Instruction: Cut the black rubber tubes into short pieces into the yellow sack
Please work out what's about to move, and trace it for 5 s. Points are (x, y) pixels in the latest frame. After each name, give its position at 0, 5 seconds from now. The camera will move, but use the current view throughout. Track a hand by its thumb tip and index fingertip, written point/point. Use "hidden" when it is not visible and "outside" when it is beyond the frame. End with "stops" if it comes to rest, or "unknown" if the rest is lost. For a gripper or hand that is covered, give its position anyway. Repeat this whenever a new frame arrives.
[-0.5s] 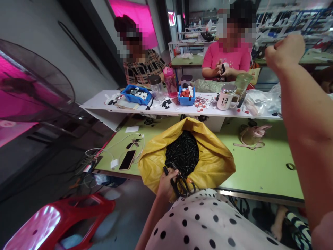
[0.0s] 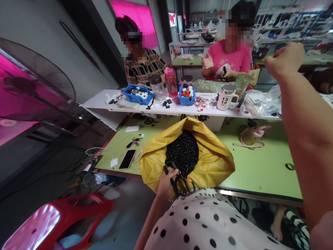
right hand: (269, 49)/(276, 71) (203, 171)/(202, 164)

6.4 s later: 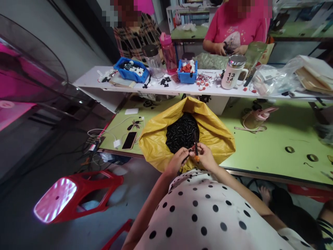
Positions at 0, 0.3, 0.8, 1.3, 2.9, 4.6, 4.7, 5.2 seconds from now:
black scissors with orange-wrapped handle: (196, 152) (197, 148) (184, 157) (197, 149) (191, 159) (197, 156) (196, 157) (193, 154)
bunch of long black rubber tubes: (186, 157) (185, 153) (178, 157) (179, 157) (177, 151) (173, 144) (175, 146) (179, 149)
left hand: (189, 150)/(187, 155) (192, 152)/(188, 152) (185, 149)/(182, 150) (183, 146)/(182, 148) (180, 150)/(182, 150) (175, 146)/(175, 142) (177, 147)/(178, 144) (180, 150)/(183, 146)
right hand: (187, 155)/(192, 151) (188, 149)/(194, 145) (177, 162)/(185, 158) (188, 153)/(194, 144) (182, 161)/(189, 157) (187, 161)/(192, 153) (185, 164)/(191, 155) (183, 158)/(191, 154)

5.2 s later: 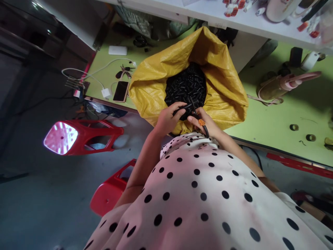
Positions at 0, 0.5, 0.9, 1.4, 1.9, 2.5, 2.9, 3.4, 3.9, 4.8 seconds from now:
black scissors with orange-wrapped handle: (198, 117) (198, 116) (208, 106) (200, 119) (200, 120) (205, 109) (203, 97) (211, 97) (206, 118) (200, 119)
left hand: (184, 110)/(187, 106) (181, 109)/(184, 105) (185, 112)/(186, 110) (184, 111)/(187, 109) (182, 111)/(185, 108) (184, 113)/(187, 110) (188, 112)/(190, 109) (186, 111)/(186, 109) (181, 110)/(182, 107) (186, 115)/(189, 112)
right hand: (186, 119)/(195, 117) (187, 116)/(195, 118) (197, 106)/(204, 104) (188, 122)/(197, 119) (187, 121)/(198, 122) (192, 110)/(199, 106) (188, 96)/(194, 93) (197, 100)/(201, 94) (191, 122)/(200, 113) (187, 120)/(195, 120)

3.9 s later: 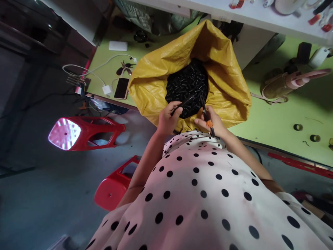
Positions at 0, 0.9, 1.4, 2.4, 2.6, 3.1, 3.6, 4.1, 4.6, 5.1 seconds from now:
black scissors with orange-wrapped handle: (207, 117) (201, 117) (209, 115) (201, 122) (203, 118) (207, 117) (202, 122) (205, 109) (221, 105) (265, 156)
bunch of long black rubber tubes: (179, 106) (186, 112) (179, 107) (184, 110) (185, 111) (180, 107) (187, 110) (190, 117) (186, 110) (189, 115)
left hand: (182, 109)/(183, 105) (187, 114)/(190, 111) (181, 111)/(183, 108) (185, 112)/(189, 109) (187, 114)/(190, 112) (182, 110)/(183, 107) (187, 113)/(191, 110) (194, 122)/(195, 117) (188, 117)/(185, 119) (190, 121)/(187, 121)
right hand: (192, 121)/(201, 111) (188, 118)/(197, 119) (195, 116)/(204, 112) (189, 121)/(200, 122) (191, 117)/(201, 119) (193, 119)/(201, 117) (191, 122)/(199, 125) (191, 109)/(197, 108) (211, 100)/(215, 105) (257, 147)/(256, 151)

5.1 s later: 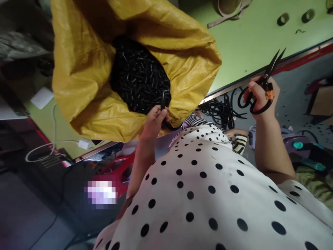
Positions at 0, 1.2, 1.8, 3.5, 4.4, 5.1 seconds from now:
black scissors with orange-wrapped handle: (263, 83) (181, 107) (178, 107) (171, 75) (203, 105) (195, 101)
bunch of long black rubber tubes: (163, 104) (155, 108) (155, 108) (160, 109) (154, 115) (147, 103)
left hand: (168, 109)/(167, 111) (155, 109)/(156, 106) (157, 109)/(159, 104) (164, 110)/(164, 106) (158, 114)/(158, 116) (149, 110)/(149, 111)
right hand: (248, 80)/(250, 85) (172, 120)/(178, 106) (171, 120)/(177, 107) (155, 90)/(164, 81) (197, 117)/(198, 102) (194, 111)/(193, 99)

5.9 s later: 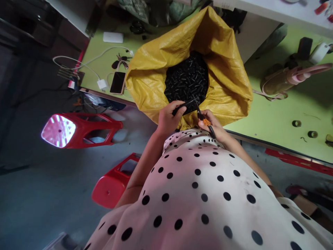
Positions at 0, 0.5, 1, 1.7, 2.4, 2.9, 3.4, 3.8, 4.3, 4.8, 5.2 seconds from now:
black scissors with orange-wrapped handle: (202, 117) (200, 116) (198, 118) (252, 135) (257, 166) (245, 144) (209, 120) (199, 122) (195, 120) (193, 117) (204, 107)
bunch of long black rubber tubes: (183, 106) (182, 107) (178, 105) (170, 113) (174, 109) (174, 113) (182, 110) (178, 108) (182, 107) (179, 105) (173, 103)
left hand: (185, 107)/(185, 105) (186, 108)/(188, 106) (181, 107)/(184, 105) (180, 100)/(175, 100) (180, 102)/(177, 101) (183, 104)/(179, 104) (186, 112)/(187, 110) (182, 108)/(182, 108) (186, 109)/(188, 109) (183, 105)/(185, 105) (180, 102)/(179, 104)
right hand: (196, 123)/(199, 117) (196, 121)/(198, 116) (189, 122)/(200, 121) (249, 133)/(244, 133) (256, 160)/(251, 161) (242, 138)/(240, 141) (201, 121)/(208, 122) (191, 128)/(198, 123) (186, 124)/(194, 121) (183, 119)/(195, 119) (196, 106)/(200, 109)

